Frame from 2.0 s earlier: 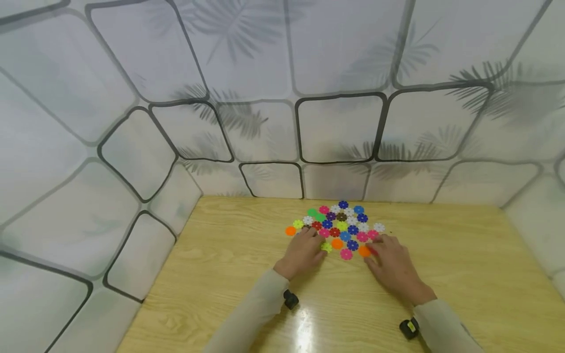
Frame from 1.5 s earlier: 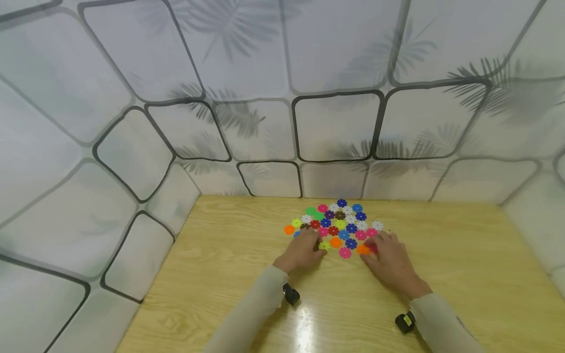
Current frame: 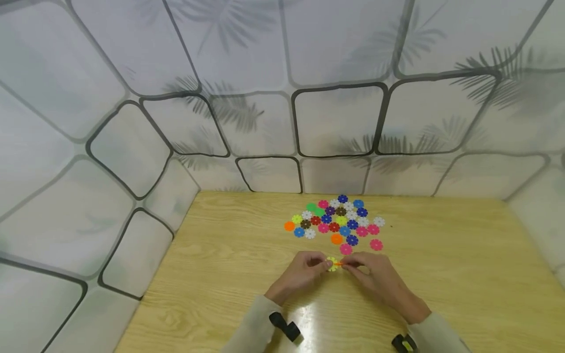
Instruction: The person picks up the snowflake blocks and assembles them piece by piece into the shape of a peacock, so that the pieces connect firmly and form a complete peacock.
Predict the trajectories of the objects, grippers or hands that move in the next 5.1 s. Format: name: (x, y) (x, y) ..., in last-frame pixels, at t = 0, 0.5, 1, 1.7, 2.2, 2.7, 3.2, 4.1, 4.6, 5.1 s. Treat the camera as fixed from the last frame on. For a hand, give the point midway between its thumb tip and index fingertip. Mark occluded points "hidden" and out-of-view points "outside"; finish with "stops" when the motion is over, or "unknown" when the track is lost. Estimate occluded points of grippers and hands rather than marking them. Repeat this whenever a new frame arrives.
yellow snowflake block: (333, 264) (329, 256) (331, 257) (334, 260) (329, 253) (327, 254) (336, 259) (329, 254) (329, 253) (333, 256)
orange snowflake block: (338, 264) (332, 253) (334, 249) (338, 252) (331, 245) (324, 245) (332, 249) (323, 249) stops
pink snowflake block: (346, 249) (347, 251) (349, 253) (341, 259) (335, 247) (331, 246) (339, 251) (329, 247) stops
pink snowflake block: (376, 245) (376, 245) (376, 245) (376, 245) (375, 245) (371, 252) (344, 260) (337, 251) stops
dark blue snowflake block: (352, 239) (352, 239) (352, 239) (352, 239) (352, 239) (352, 239) (352, 239) (351, 241) (355, 258) (343, 257)
left hand: (330, 265) (326, 254) (327, 254) (331, 259) (328, 253) (325, 255) (332, 261) stops
right hand: (341, 264) (344, 251) (348, 255) (343, 260) (361, 243) (368, 255) (346, 261) (344, 245) (351, 258) (345, 260)

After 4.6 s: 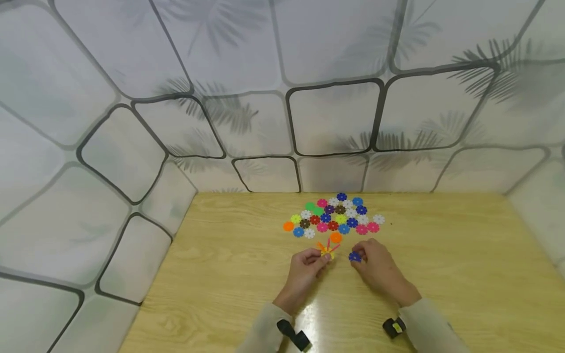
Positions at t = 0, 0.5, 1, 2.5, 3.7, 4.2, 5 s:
dark blue snowflake block: (355, 257) (342, 256) (339, 257) (333, 249) stops
orange snowflake block: (335, 237) (335, 237) (335, 237) (333, 257) stops
right hand: (351, 257) (344, 259) (341, 260) (335, 262) (333, 263) (330, 261) (339, 253)

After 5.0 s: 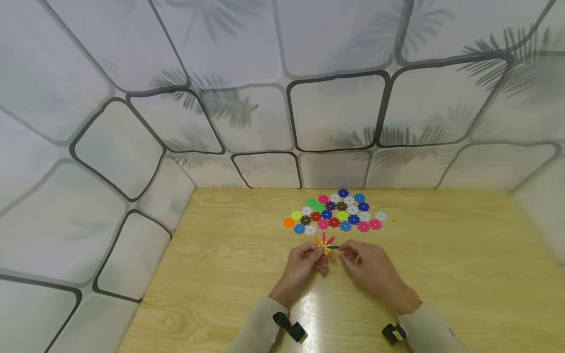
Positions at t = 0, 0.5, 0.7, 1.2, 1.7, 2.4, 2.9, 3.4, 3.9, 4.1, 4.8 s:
pink snowflake block: (324, 237) (322, 239) (323, 239) (323, 238) (319, 240) (315, 240) (312, 239) (313, 239) (316, 237) (317, 237) (320, 239)
pink snowflake block: (331, 240) (330, 241) (330, 241) (331, 241) (327, 241) (323, 240) (320, 239) (320, 236) (324, 237) (325, 238) (327, 240)
pink snowflake block: (375, 225) (374, 228) (372, 229) (376, 235) (349, 255) (342, 253) (338, 252) (338, 247) (338, 255) (338, 257) (339, 261)
pink snowflake block: (364, 227) (364, 227) (364, 227) (364, 227) (364, 227) (364, 227) (364, 227) (358, 230) (361, 241) (355, 251) (340, 242)
right hand: (340, 251) (370, 225) (366, 229) (373, 236) (353, 254) (344, 256) (338, 257) (347, 238) (358, 241) (355, 248) (346, 242)

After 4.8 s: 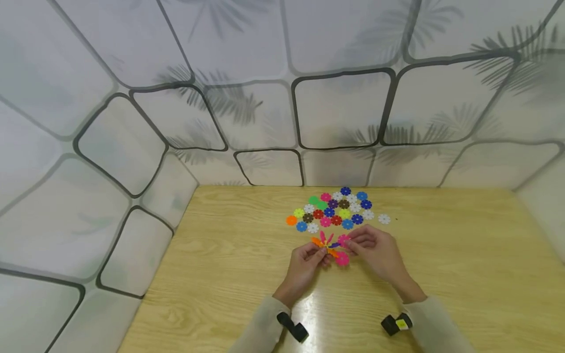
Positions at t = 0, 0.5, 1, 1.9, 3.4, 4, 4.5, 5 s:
yellow snowflake block: (327, 246) (325, 247) (326, 247) (329, 251) (330, 252) (330, 253) (330, 253) (334, 255)
orange snowflake block: (317, 242) (315, 244) (316, 245) (320, 243) (322, 244) (323, 244) (322, 244) (328, 247)
pink snowflake block: (322, 237) (320, 239) (323, 239) (328, 240) (330, 241) (331, 242) (330, 242) (336, 245)
pink snowflake block: (330, 238) (327, 240) (330, 241) (335, 244) (337, 246) (338, 248) (336, 248) (341, 251)
dark blue snowflake block: (335, 245) (334, 246) (336, 247) (338, 252) (338, 255) (339, 256) (338, 256) (342, 259)
pink snowflake block: (343, 259) (342, 260) (344, 261) (339, 269) stops
pink snowflake block: (343, 240) (340, 241) (343, 243) (347, 253) (348, 256) (348, 259) (346, 259) (351, 261)
light blue snowflake block: (348, 225) (348, 225) (348, 225) (346, 235) (345, 238) (346, 242) (341, 242) (349, 247)
right hand: (349, 240) (345, 244) (347, 241) (348, 234) (349, 237) (348, 241) (345, 241) (355, 223)

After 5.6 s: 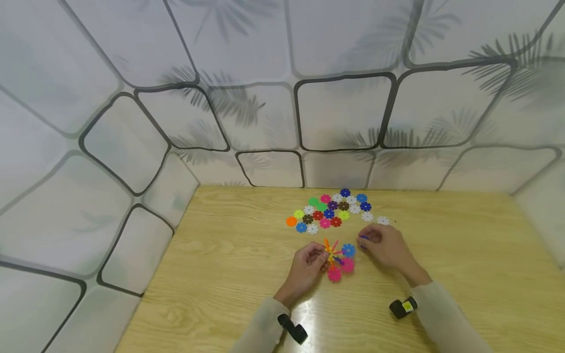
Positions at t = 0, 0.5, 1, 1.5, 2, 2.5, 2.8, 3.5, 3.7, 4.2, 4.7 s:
yellow snowflake block: (332, 256) (330, 256) (331, 257) (330, 256) (331, 256) (332, 259) (332, 259) (331, 260) (331, 260) (326, 250) (321, 245)
orange snowflake block: (328, 245) (328, 245) (328, 245) (328, 245) (329, 245) (333, 248) (333, 248) (331, 251) (331, 252) (319, 243) (312, 245)
dark blue snowflake block: (339, 261) (337, 263) (338, 264) (335, 264) (336, 264) (335, 267) (335, 268) (333, 269) (332, 271) (334, 251) (329, 241)
orange snowflake block: (332, 265) (329, 266) (331, 266) (328, 265) (328, 264) (327, 266) (327, 267) (328, 262) (329, 261) (330, 257) (330, 249)
pink snowflake block: (335, 276) (331, 277) (333, 277) (328, 276) (329, 274) (326, 277) (326, 276) (324, 277) (323, 279) (337, 264) (339, 251)
pink snowflake block: (348, 266) (345, 271) (347, 271) (342, 273) (343, 271) (341, 277) (341, 277) (338, 278) (337, 281) (343, 254) (335, 237)
light blue snowflake block: (349, 251) (349, 255) (350, 255) (348, 258) (349, 257) (349, 266) (349, 267) (347, 268) (346, 270) (339, 238) (324, 229)
dark blue snowflake block: (364, 238) (344, 241) (344, 241) (340, 244) (343, 242) (347, 249) (347, 250) (343, 254) (338, 247) (326, 230) (310, 231)
white snowflake block: (383, 221) (383, 221) (383, 221) (383, 221) (382, 224) (344, 233) (338, 237) (332, 239) (329, 242) (313, 233) (302, 243)
white snowflake block: (367, 217) (367, 217) (367, 217) (367, 217) (367, 217) (367, 217) (367, 217) (367, 217) (367, 217) (360, 216) (362, 240)
right hand: (357, 239) (345, 237) (345, 238) (341, 238) (381, 225) (346, 230) (338, 235) (332, 237) (330, 239) (353, 215) (360, 238)

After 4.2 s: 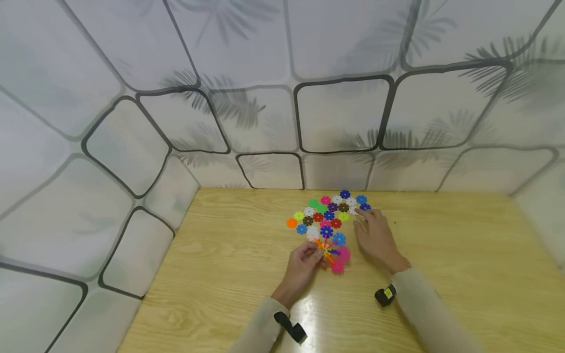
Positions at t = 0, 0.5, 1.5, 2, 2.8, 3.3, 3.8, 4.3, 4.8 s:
yellow snowflake block: (327, 251) (321, 247) (319, 246) (320, 247) (317, 243) stops
orange snowflake block: (320, 244) (312, 247) (310, 245) (311, 246) (308, 243) stops
dark blue snowflake block: (335, 252) (329, 243) (326, 241) (327, 243) (324, 239) stops
orange snowflake block: (330, 259) (330, 251) (327, 250) (328, 251) (325, 247) stops
pink snowflake block: (337, 266) (339, 253) (336, 251) (339, 252) (334, 249) stops
pink snowflake block: (343, 255) (335, 238) (333, 236) (335, 238) (331, 233) stops
light blue snowflake block: (339, 239) (324, 230) (322, 228) (323, 230) (318, 226) stops
dark blue snowflake block: (327, 231) (311, 232) (308, 231) (311, 232) (305, 229) stops
white snowflake block: (313, 234) (303, 245) (301, 241) (302, 243) (298, 241) stops
white snowflake block: (360, 218) (362, 241) (353, 255) (349, 254) (344, 251) stops
dark blue snowflake block: (365, 207) (365, 207) (365, 207) (365, 207) (364, 207) (367, 225) (346, 239) (343, 242) (341, 243)
left hand: (323, 251) (321, 250) (318, 248) (321, 250) (317, 242) (317, 241) stops
right hand: (353, 217) (360, 240) (352, 258) (351, 256) (359, 220) (362, 226) (351, 237) (345, 239) (345, 239)

